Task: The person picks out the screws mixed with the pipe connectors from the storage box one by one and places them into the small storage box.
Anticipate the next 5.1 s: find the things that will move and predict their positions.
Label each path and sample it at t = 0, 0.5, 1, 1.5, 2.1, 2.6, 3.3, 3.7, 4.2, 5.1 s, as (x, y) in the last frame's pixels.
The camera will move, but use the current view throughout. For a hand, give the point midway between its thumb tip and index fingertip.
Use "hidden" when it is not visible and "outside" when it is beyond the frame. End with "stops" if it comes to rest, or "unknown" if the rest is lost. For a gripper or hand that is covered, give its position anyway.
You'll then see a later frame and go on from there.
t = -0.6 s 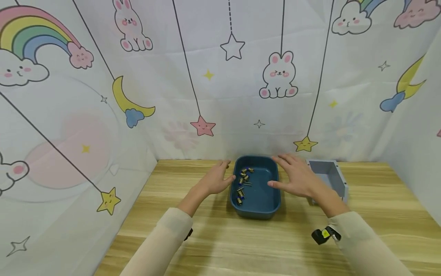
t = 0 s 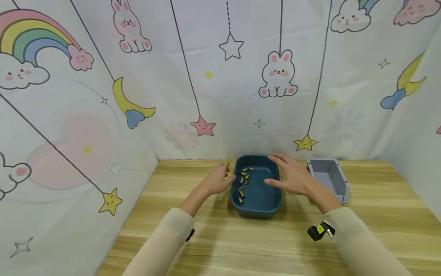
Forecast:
right hand: (262, 168) (260, 171) (257, 173) (253, 173) (249, 175) (247, 177) (244, 174) (243, 175) (243, 176) (245, 181)

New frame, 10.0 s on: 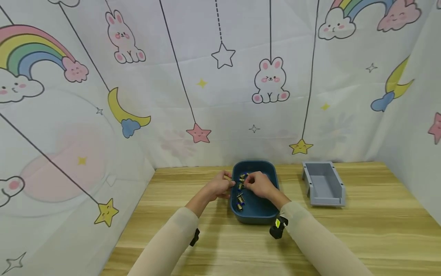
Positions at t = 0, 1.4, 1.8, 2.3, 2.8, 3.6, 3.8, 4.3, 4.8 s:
small dark metal screw: (244, 185) (247, 180) (254, 179) (258, 179) (262, 179) (267, 177) (270, 176) (278, 174) (282, 174)
right hand: (241, 184) (245, 178) (253, 177) (258, 177) (261, 177) (266, 176) (269, 175) (276, 173) (281, 173)

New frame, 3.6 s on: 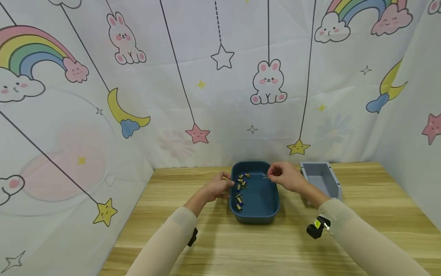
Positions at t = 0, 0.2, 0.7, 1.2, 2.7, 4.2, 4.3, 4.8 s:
small dark metal screw: (265, 177) (269, 176) (276, 174) (280, 174) (289, 170) (295, 166) (296, 166) (298, 167)
right hand: (264, 176) (267, 175) (274, 173) (279, 173) (286, 169) (292, 166) (292, 166) (296, 167)

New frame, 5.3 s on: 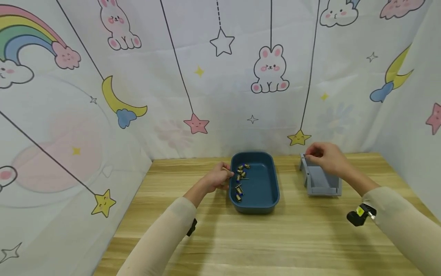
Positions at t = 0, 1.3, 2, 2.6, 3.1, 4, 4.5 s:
small dark metal screw: (303, 158) (314, 175) stops
right hand: (300, 156) (309, 158) (300, 160) (287, 160) (280, 161) (266, 163) (262, 165)

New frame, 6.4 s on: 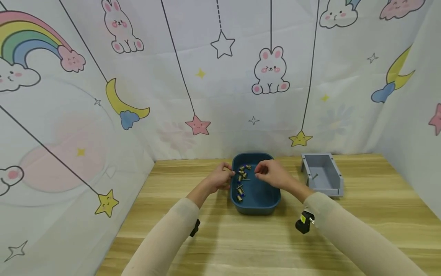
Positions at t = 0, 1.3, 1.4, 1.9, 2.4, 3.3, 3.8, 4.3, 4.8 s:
right hand: (251, 174) (242, 177) (241, 177) (240, 179) (238, 181) (237, 184) stops

